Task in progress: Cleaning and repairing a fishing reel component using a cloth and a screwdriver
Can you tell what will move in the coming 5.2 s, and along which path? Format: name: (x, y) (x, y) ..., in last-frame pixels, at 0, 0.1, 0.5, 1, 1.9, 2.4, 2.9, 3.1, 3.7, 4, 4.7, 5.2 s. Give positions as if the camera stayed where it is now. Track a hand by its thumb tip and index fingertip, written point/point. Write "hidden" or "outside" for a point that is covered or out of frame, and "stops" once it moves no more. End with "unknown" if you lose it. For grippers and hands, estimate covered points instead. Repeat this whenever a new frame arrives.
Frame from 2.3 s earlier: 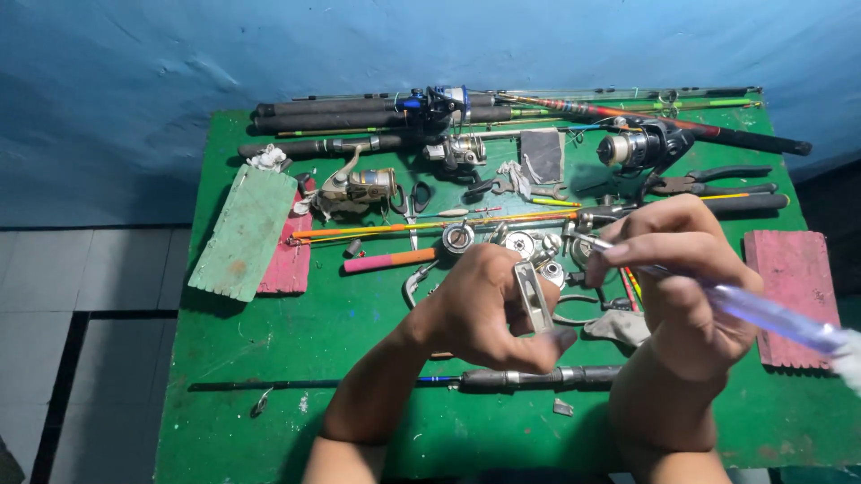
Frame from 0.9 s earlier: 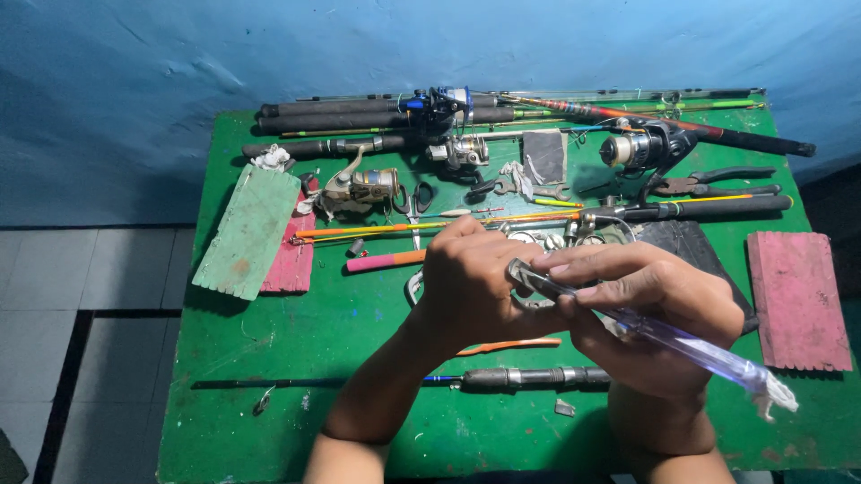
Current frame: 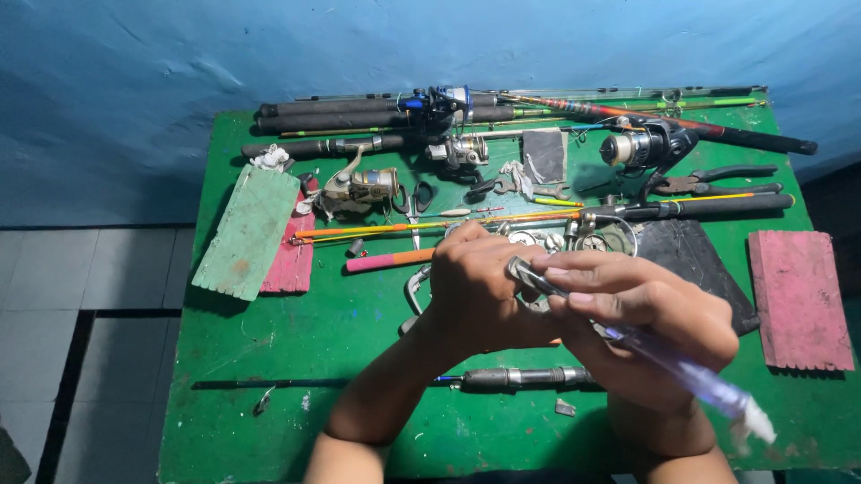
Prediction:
silver fishing reel body: (531, 284) (529, 280) (525, 278) (534, 296) (533, 287) (539, 287) (534, 286) (537, 292) (539, 292) (538, 291) (533, 287) (532, 303)
purple-handled screwdriver: (648, 348) (629, 363) (615, 368) (654, 354) (642, 350) (656, 349) (657, 341) (692, 332) (661, 349) (661, 343) (645, 354) (696, 318)
left hand: (569, 294)/(535, 287) (576, 298)/(532, 283) (550, 270)/(517, 288) (584, 325)/(541, 301) (570, 302)/(532, 294) (580, 314)/(532, 294) (593, 316)/(540, 298) (584, 319)/(541, 300) (578, 311)/(529, 303) (580, 313)/(523, 302) (585, 319)/(512, 298) (570, 328)/(511, 322)
right hand: (553, 304)/(574, 317) (547, 313)/(558, 323) (538, 320)/(550, 318) (553, 326)/(589, 329) (550, 308)/(570, 313) (561, 313)/(589, 321) (566, 314)/(580, 300) (591, 304)/(618, 289) (560, 313)/(588, 321) (565, 320)/(589, 313) (554, 314)/(570, 315) (588, 315)/(612, 300)

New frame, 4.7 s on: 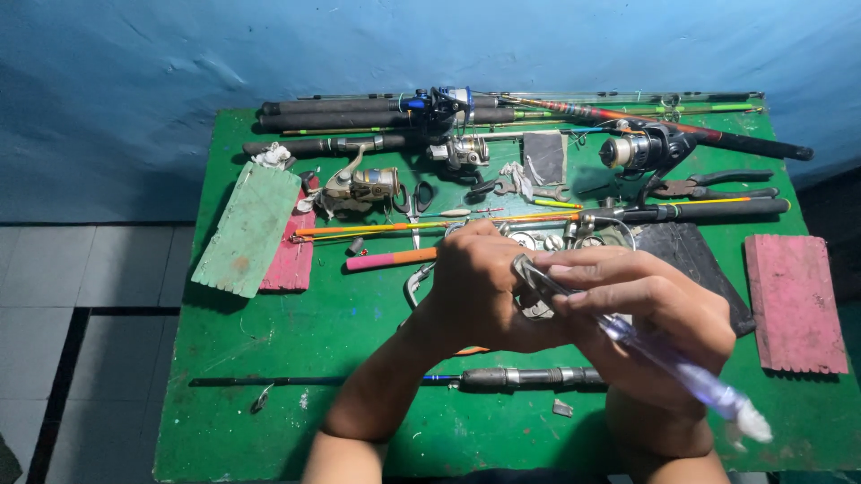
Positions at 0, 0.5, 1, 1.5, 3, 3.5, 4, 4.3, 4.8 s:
silver fishing reel body: (534, 285) (533, 300) (534, 302) (535, 304) (525, 269) (527, 269) (530, 266) (538, 264) (525, 275)
purple-handled screwdriver: (646, 350) (695, 314) (664, 358) (657, 358) (641, 331) (648, 307) (636, 307) (647, 276) (639, 301)
left hand: (585, 317)/(514, 296) (571, 325)/(512, 319) (565, 331)/(508, 318) (572, 330)/(515, 312) (571, 290)/(535, 273) (569, 270)/(519, 277) (567, 278)/(506, 283) (556, 292)/(513, 292) (550, 300)/(502, 292)
right hand: (556, 310)/(572, 312) (589, 312)/(613, 297) (573, 326)/(596, 323) (574, 326)/(594, 319) (555, 298)/(578, 291) (552, 279)/(579, 271) (549, 279)/(564, 284) (572, 233)/(601, 232) (556, 278)/(576, 262)

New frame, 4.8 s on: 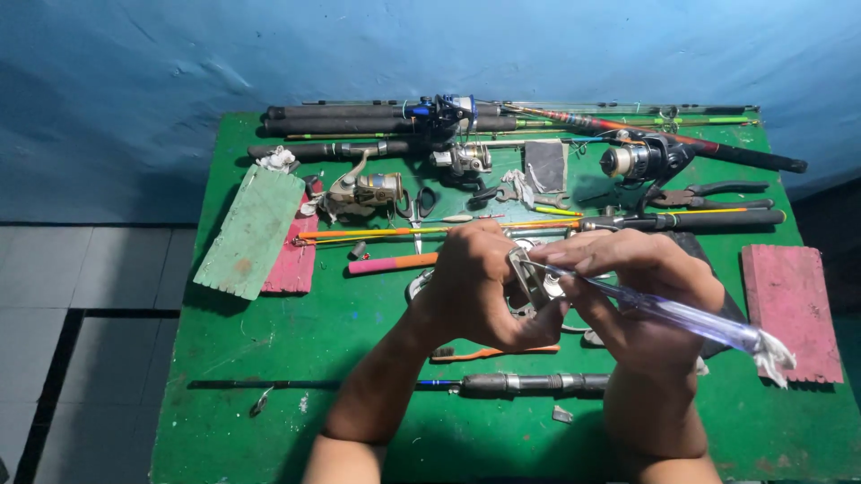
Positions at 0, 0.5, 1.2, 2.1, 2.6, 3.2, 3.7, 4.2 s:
purple-handled screwdriver: (646, 304) (643, 302) (669, 312) (642, 317) (645, 306) (645, 307) (666, 290) (654, 319)
left hand: (556, 303)/(508, 295) (565, 317)/(524, 307) (567, 314)/(516, 302) (569, 281)/(524, 284) (566, 282)/(520, 296) (577, 292)/(515, 295) (560, 325)/(509, 319) (565, 320)/(508, 303)
right hand: (564, 281)/(584, 266) (584, 248)/(589, 251) (579, 276)/(604, 268) (561, 299)/(576, 290) (571, 305)/(582, 285) (571, 300)/(590, 283) (584, 294)/(605, 283) (566, 314)/(581, 297)

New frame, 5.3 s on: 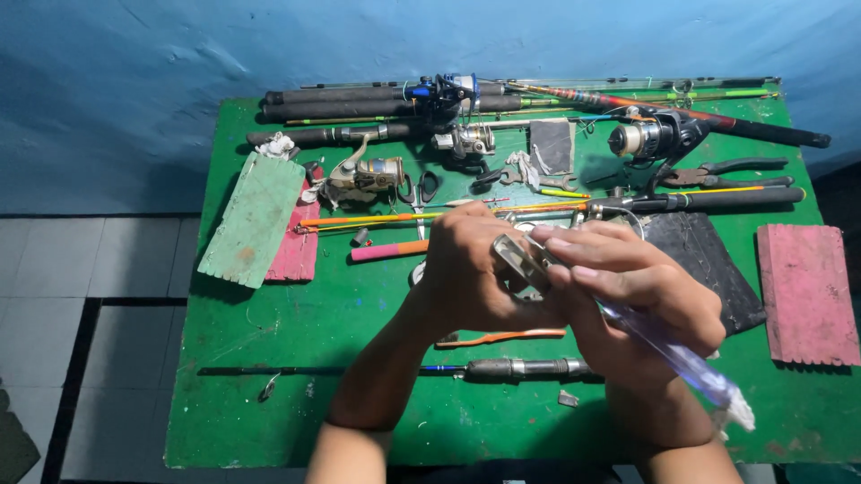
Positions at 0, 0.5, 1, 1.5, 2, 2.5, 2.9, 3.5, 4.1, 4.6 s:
silver fishing reel body: (519, 266) (518, 265) (523, 267) (523, 269) (521, 267) (531, 295) (539, 295) (530, 283) (534, 221) (538, 232)
purple-handled screwdriver: (632, 323) (623, 343) (635, 300) (637, 302) (682, 315) (759, 321) (710, 326) (666, 277) (718, 295) (695, 285)
left hand: (565, 288)/(509, 281) (566, 291)/(510, 282) (567, 288)/(510, 286) (561, 290)/(511, 288) (554, 301)/(511, 291) (567, 338)/(507, 329) (572, 348)/(515, 310) (579, 317)/(520, 311) (550, 225)/(561, 194) (554, 235)/(535, 238)
right hand: (551, 275)/(581, 289) (539, 294)/(579, 324) (558, 281)/(586, 285) (557, 287)/(583, 287) (575, 273)/(613, 275) (701, 287)/(711, 269) (645, 339)/(643, 280) (596, 241)/(614, 216) (646, 273)/(665, 246) (610, 255)/(624, 249)

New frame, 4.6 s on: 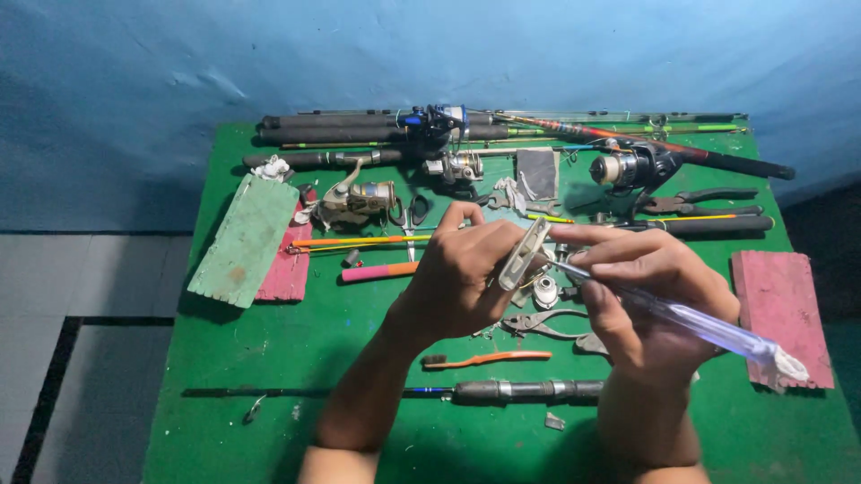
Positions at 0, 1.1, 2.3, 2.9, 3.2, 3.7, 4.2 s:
silver fishing reel body: (523, 257) (545, 266) (539, 273) stops
purple-handled screwdriver: (666, 309) (657, 337) (648, 322) (660, 302) (663, 327) (638, 340) (630, 345)
left hand: (538, 260)/(521, 263) (554, 294)/(563, 282) (540, 297)/(540, 290) (546, 293)/(545, 296) (550, 291)/(546, 283) (561, 292)/(549, 281) (561, 299)/(554, 279)
right hand: (589, 280)/(602, 275) (586, 277)/(604, 294) (588, 287)/(603, 291) (595, 252)/(614, 260) (584, 292)/(613, 293) (566, 291)/(597, 297) (573, 284)/(574, 312)

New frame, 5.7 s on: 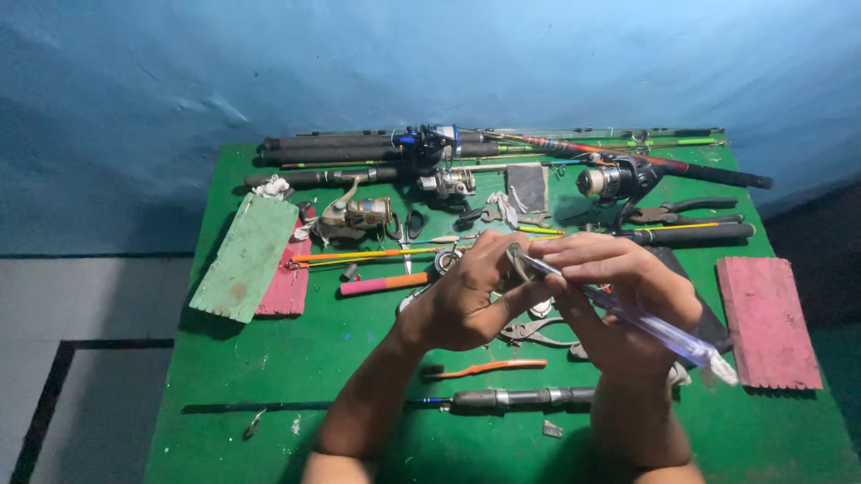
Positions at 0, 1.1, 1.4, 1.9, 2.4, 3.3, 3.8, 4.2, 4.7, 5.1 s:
silver fishing reel body: (519, 265) (520, 262) (530, 268) (530, 262) (523, 258) (517, 265) (513, 258) (510, 291) (500, 274) (496, 276)
purple-handled screwdriver: (624, 312) (610, 319) (628, 315) (620, 324) (586, 333) (603, 302) (600, 294) (618, 311) (622, 319) (599, 319)
left hand: (549, 289)/(539, 284) (534, 286)/(524, 276) (538, 288)/(535, 285) (550, 284)/(540, 271) (535, 270)/(533, 253) (537, 274)/(537, 260) (532, 282)/(535, 267) (505, 311)/(482, 315) (503, 293)/(494, 301) (500, 296)/(485, 296)
right hand: (551, 280)/(568, 279) (545, 278)/(566, 288) (555, 280)/(583, 274) (552, 282)/(573, 289) (530, 275)/(545, 297) (550, 281)/(562, 276) (542, 276)/(551, 266) (558, 304)/(568, 296) (563, 297)/(581, 290) (529, 283)/(552, 297)

